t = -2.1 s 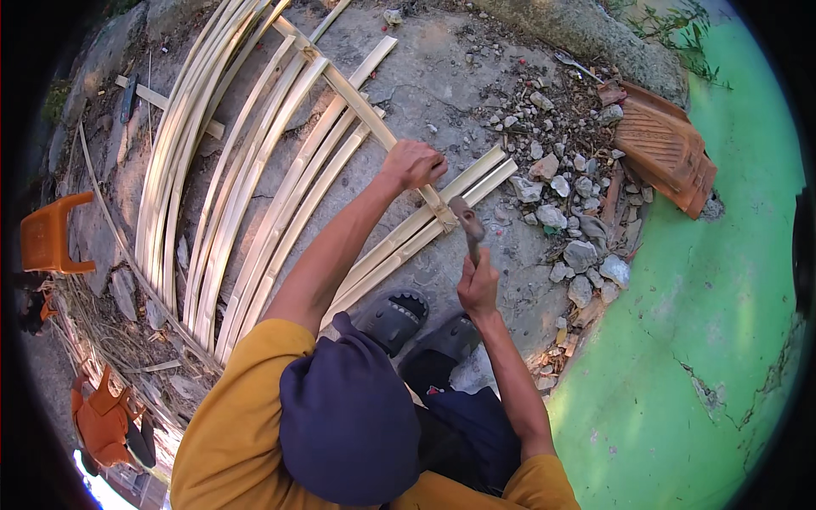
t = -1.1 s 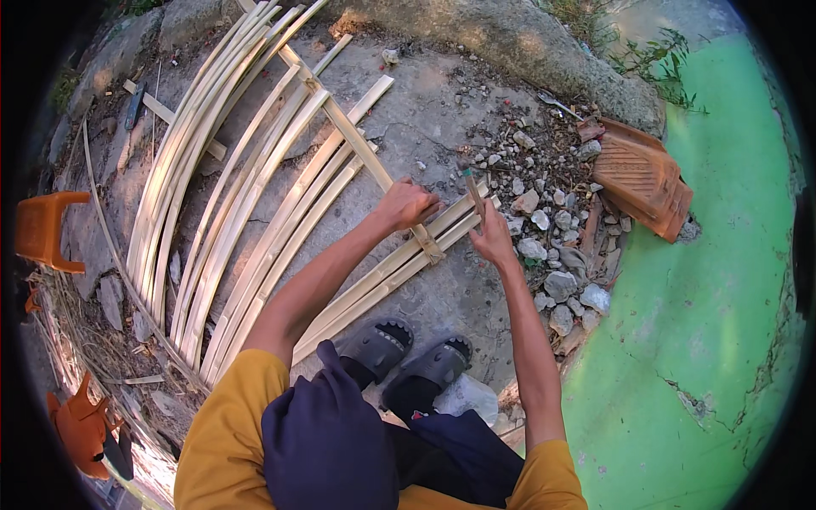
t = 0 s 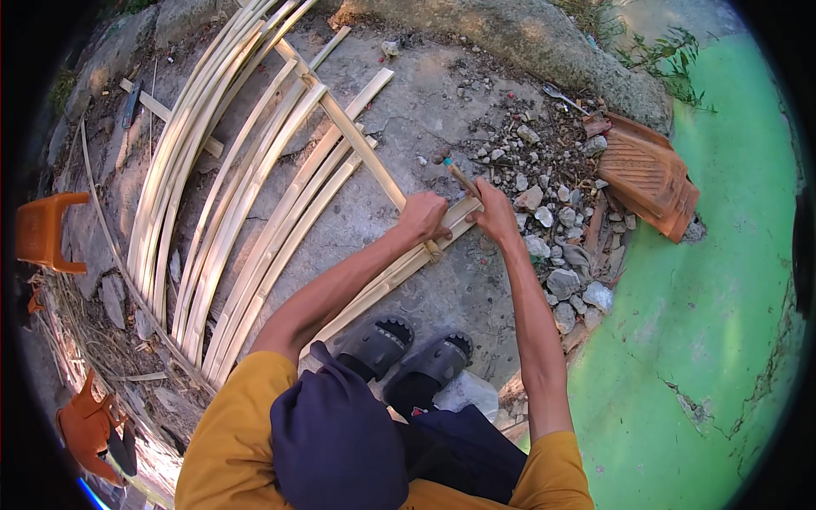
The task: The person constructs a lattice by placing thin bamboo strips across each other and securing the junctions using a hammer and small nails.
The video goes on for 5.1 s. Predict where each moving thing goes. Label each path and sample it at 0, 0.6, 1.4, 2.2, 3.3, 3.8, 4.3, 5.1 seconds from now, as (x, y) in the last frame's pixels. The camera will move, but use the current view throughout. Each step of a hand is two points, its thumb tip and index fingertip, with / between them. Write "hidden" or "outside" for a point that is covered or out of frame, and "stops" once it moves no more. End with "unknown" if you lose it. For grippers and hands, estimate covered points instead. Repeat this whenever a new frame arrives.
hammer with wooden handle: (464, 182) (469, 181) (481, 278) (437, 268) (495, 256) (498, 221) (492, 223) (522, 268)
left hand: (448, 234)/(434, 217) (450, 231)/(437, 207) (453, 232)/(444, 206) (453, 231)/(450, 198) (455, 209)/(443, 194) (454, 207)/(454, 201) (468, 216)/(452, 198) (482, 231)/(480, 192)
right hand: (470, 212)/(478, 190) (468, 213)/(475, 190) (474, 288)/(472, 281) (442, 287)/(445, 286) (474, 270)/(486, 264) (465, 233)/(479, 229) (461, 235)/(478, 230) (507, 276)/(507, 285)

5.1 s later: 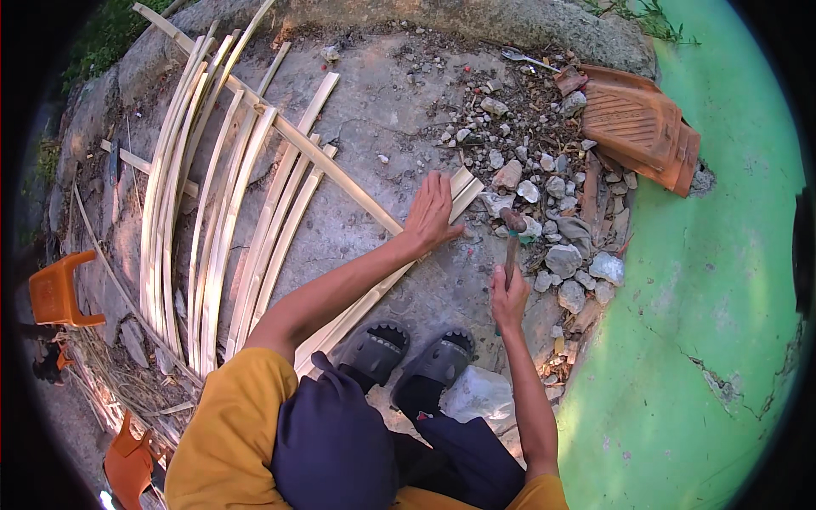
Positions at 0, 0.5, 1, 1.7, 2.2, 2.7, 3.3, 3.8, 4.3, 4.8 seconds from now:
hammer with wooden handle: (511, 252) (527, 273) (561, 207) (551, 197) (600, 227) (521, 182) (432, 215) (432, 272) (417, 267) (405, 258)
bunch of three bamboo strips: (376, 288) (386, 262) (343, 304) (346, 310) (344, 311) (326, 319) (316, 330) stops
left hand: (462, 220)/(451, 179) (446, 220)/(437, 189) (444, 217)/(439, 196) (446, 230)/(438, 203) (448, 220)/(442, 190) (438, 248)/(429, 211) (401, 273)/(383, 244) (400, 276)/(379, 254) stops
right hand: (496, 264)/(498, 273) (523, 294)/(532, 302) (560, 236)/(576, 243) (552, 211)/(565, 216) (593, 246)/(596, 265) (530, 195)/(538, 203) (426, 231)/(431, 241) (426, 290)/(434, 288) (419, 284)/(428, 286) (407, 277)/(415, 279)

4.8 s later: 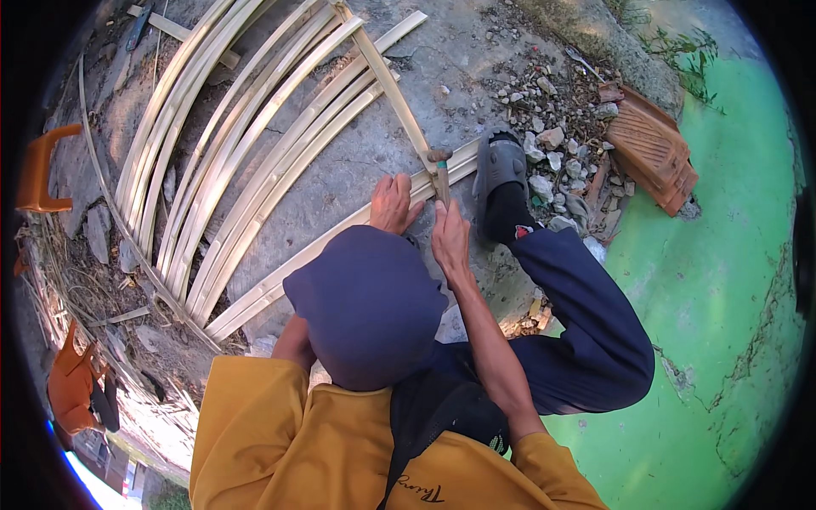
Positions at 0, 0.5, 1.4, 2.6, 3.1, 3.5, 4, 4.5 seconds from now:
hammer with wooden handle: (442, 182) (453, 178) (457, 184) (479, 192) (478, 191) (470, 194) (476, 174) (463, 169)
left hand: (420, 201)/(408, 178) (420, 201)/(408, 177) (420, 201)/(409, 181) (439, 175)/(441, 164) (440, 171)/(438, 165) (427, 165)/(413, 152) (432, 176)/(426, 151) (431, 176)/(425, 150)
right hand: (441, 200)/(445, 205) (448, 195)/(451, 203) (453, 198)/(454, 207) (472, 200)/(469, 216) (469, 202)/(467, 216) (457, 204)/(462, 215) (467, 186)/(467, 196) (444, 185)/(458, 178)

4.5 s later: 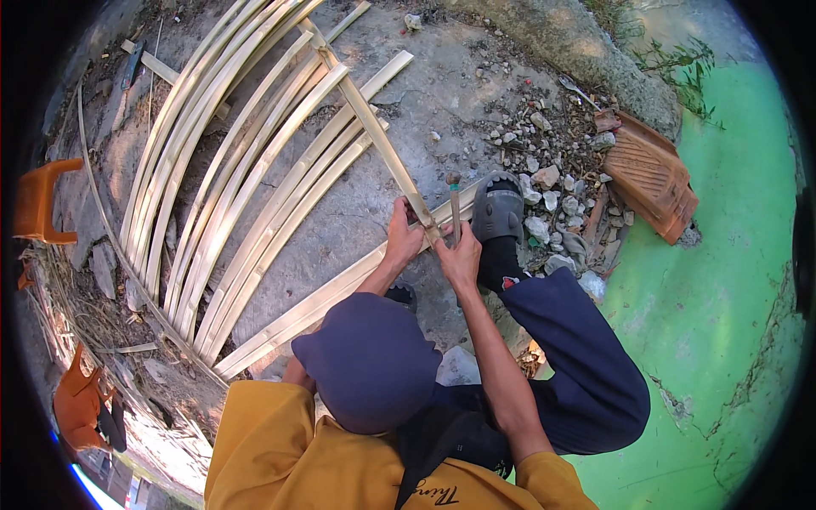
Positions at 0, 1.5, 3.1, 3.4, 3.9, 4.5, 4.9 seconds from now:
hammer with wooden handle: (455, 217) (460, 206) (464, 204) (466, 207) (467, 206) (463, 206) (451, 198)
right hand: (436, 234)/(450, 226) (447, 215)/(451, 213) (445, 229)/(455, 221) (446, 231)/(457, 224) (449, 223)/(457, 222) (435, 229)/(456, 217) (427, 230)/(449, 219)

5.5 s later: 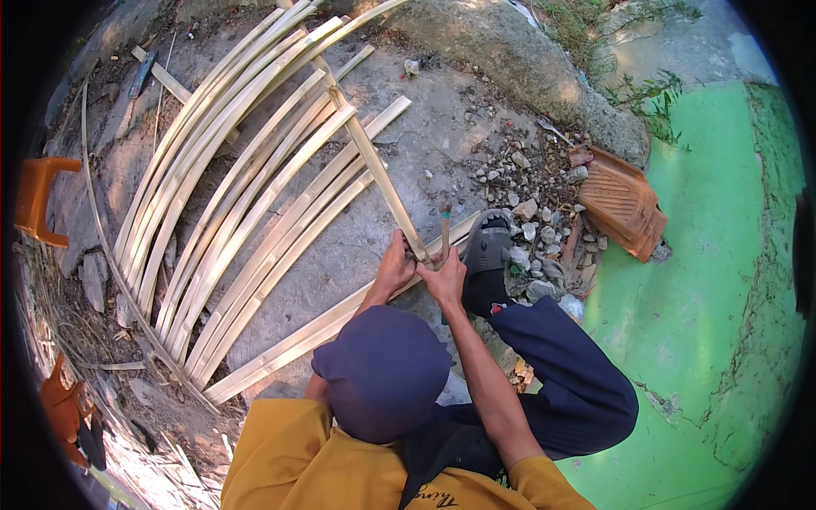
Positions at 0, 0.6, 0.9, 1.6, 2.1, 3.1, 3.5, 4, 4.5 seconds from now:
hammer with wooden handle: (445, 235) (444, 234) (443, 235) (432, 218) (432, 217) (435, 282) (435, 280) (438, 279) (429, 275)
right hand: (421, 260)/(442, 252) (418, 260)/(438, 250) (417, 259)/(437, 252) (408, 238)/(428, 233) (415, 239)/(427, 230) (437, 294)/(435, 295) (436, 295)/(436, 299) (433, 294)/(435, 298) (427, 289)/(430, 292)

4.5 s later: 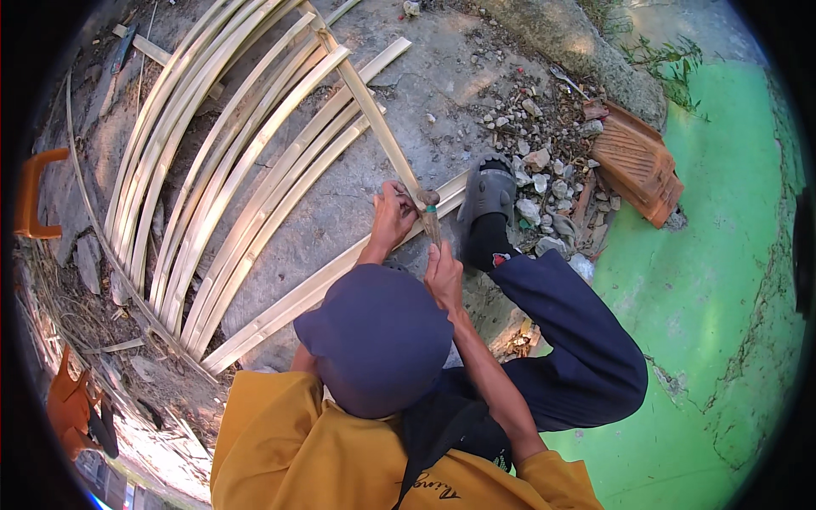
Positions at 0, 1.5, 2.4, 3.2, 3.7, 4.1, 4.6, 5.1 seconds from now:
hammer with wooden handle: (433, 226) (440, 232) (443, 232) (450, 215) (444, 228) (451, 226) (445, 226) (433, 223)
left hand: (415, 204)/(401, 186) (416, 205)/(402, 186) (428, 137)/(412, 129) (422, 140)/(400, 153) (427, 138)/(403, 152) (424, 139)/(402, 152) (431, 140)/(408, 152) (434, 140)/(410, 153)

